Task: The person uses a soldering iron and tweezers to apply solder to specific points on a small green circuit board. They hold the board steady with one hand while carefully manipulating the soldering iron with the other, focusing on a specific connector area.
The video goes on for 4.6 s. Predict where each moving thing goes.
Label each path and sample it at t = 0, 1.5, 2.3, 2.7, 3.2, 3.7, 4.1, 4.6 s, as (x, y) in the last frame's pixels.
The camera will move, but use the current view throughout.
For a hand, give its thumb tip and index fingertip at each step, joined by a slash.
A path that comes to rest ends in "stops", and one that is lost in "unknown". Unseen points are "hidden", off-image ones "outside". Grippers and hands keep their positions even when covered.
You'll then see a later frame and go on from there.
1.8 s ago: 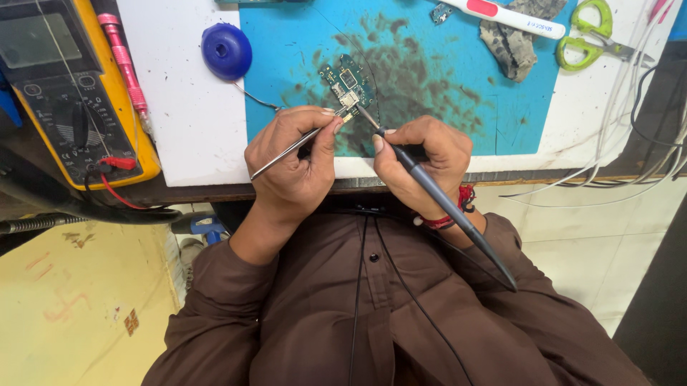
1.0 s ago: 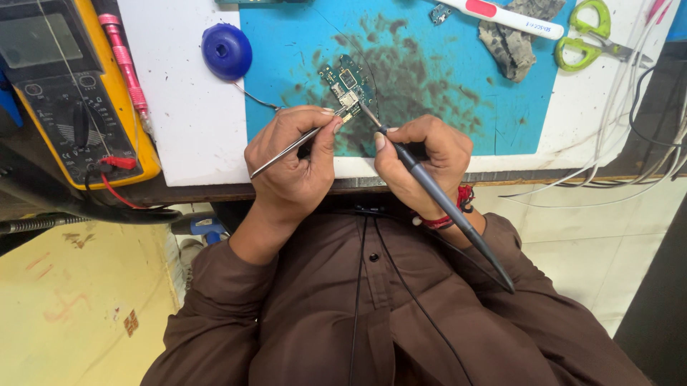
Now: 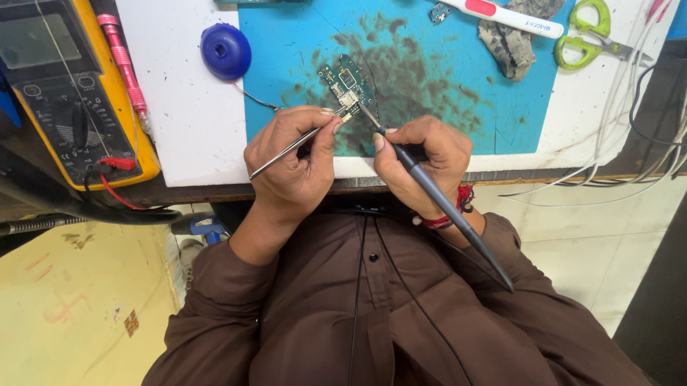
right hand: (382, 136)/(397, 138) (376, 140)/(391, 140) (375, 140)/(390, 140) (374, 142)/(389, 142) (373, 143)/(388, 142) stops

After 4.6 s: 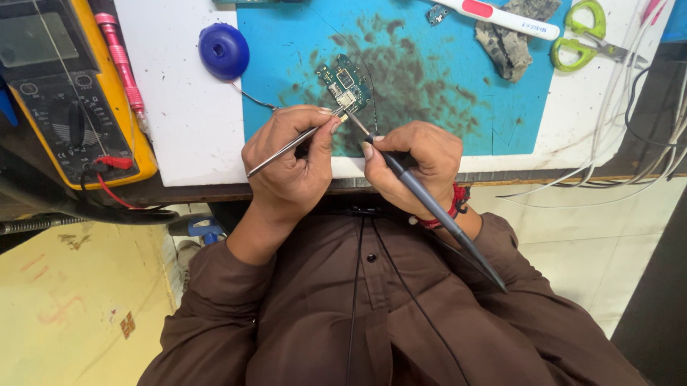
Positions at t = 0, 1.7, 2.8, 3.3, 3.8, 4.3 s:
dark grey soldering iron: (420, 193) (401, 175) (377, 157) (392, 157) (424, 162) (425, 179)
metal tweezers: (293, 144) hidden (213, 155) (245, 120) (254, 114) (264, 119)
small green circuit board: (345, 91) (355, 100) (337, 97) (333, 97) (331, 96) (332, 91)
left hand: (333, 119)/(322, 118) outside (268, 127)/(252, 105) (298, 102)/(287, 80) (304, 95)/(300, 79) (315, 97)/(309, 83)
right hand: (370, 147)/(385, 147) (365, 138)/(382, 106) (350, 110)/(356, 72) (354, 109)/(368, 77) (378, 109)/(382, 93) (377, 132)/(391, 128)

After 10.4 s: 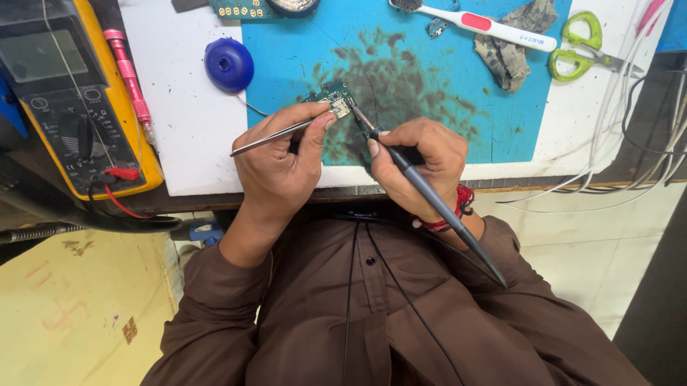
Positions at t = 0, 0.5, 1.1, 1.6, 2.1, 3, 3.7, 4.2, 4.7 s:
dark grey soldering iron: (424, 188) (424, 188) (425, 190) (425, 178) (400, 163) (426, 167) stops
metal tweezers: (282, 133) (282, 132) (284, 131) (288, 132) (271, 141) (289, 137) (292, 142) stops
small green circuit board: (338, 105) (337, 103) (336, 101) (336, 101) (348, 94) (332, 97) stops
left hand: (331, 112)/(323, 104) (331, 114)/(322, 103) (331, 115)/(321, 100) (331, 118)/(321, 101) (319, 131)/(315, 109) (323, 118)/(317, 106) stops
right hand: (376, 142)/(389, 140) (374, 142)/(386, 140) (374, 142)/(386, 140) (379, 130)/(386, 114) (371, 106)/(381, 91) (379, 125)/(392, 120) (374, 129)/(386, 126) stops

